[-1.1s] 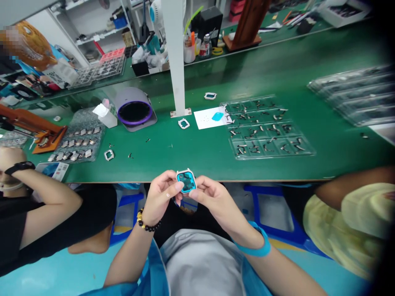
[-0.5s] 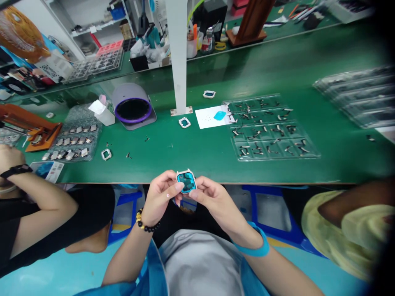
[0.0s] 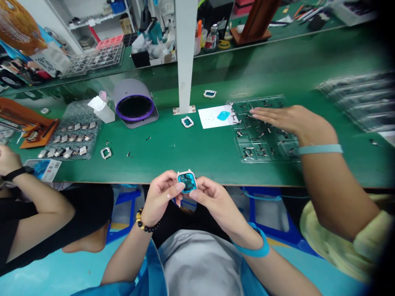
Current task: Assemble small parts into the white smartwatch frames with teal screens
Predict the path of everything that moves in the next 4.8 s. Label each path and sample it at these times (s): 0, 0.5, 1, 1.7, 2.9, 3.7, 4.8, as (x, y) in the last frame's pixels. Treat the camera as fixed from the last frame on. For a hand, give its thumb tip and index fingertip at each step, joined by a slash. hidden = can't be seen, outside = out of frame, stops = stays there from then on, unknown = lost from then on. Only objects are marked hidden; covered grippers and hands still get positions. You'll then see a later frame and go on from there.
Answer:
white smartwatch frame with teal screen: (187, 182) (183, 182) (181, 183) (175, 182) (111, 167) stops
white smartwatch frame with teal screen: (210, 94) (210, 94) (210, 94) (210, 94) (210, 94) (193, 91) (188, 203)
left hand: (184, 184)/(181, 185) (178, 183)/(177, 186) (176, 183)/(176, 188) (172, 182)/(173, 173) (114, 171)/(108, 165) (164, 166)/(164, 161) (194, 212)/(187, 185)
right hand: (188, 191)/(188, 193) (184, 191)/(185, 194) (180, 193)/(182, 195) (175, 191)/(173, 189) (201, 167)/(198, 166) (188, 93)/(190, 89) (197, 203)/(185, 199)

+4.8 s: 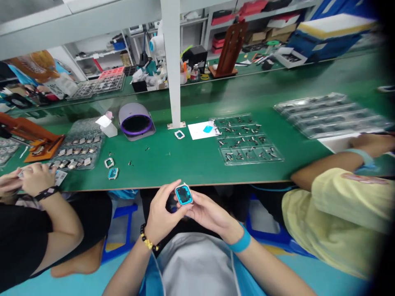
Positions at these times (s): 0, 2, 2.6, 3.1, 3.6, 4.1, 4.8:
white smartwatch frame with teal screen: (183, 195) (176, 167) (164, 160) (162, 159) (160, 160) (164, 163) (162, 164)
left hand: (189, 204)/(182, 182) (181, 161)/(186, 163) (173, 153)/(174, 155) (173, 152)/(170, 152) (171, 153)/(168, 154) (174, 157)/(172, 158) (172, 157)/(171, 158)

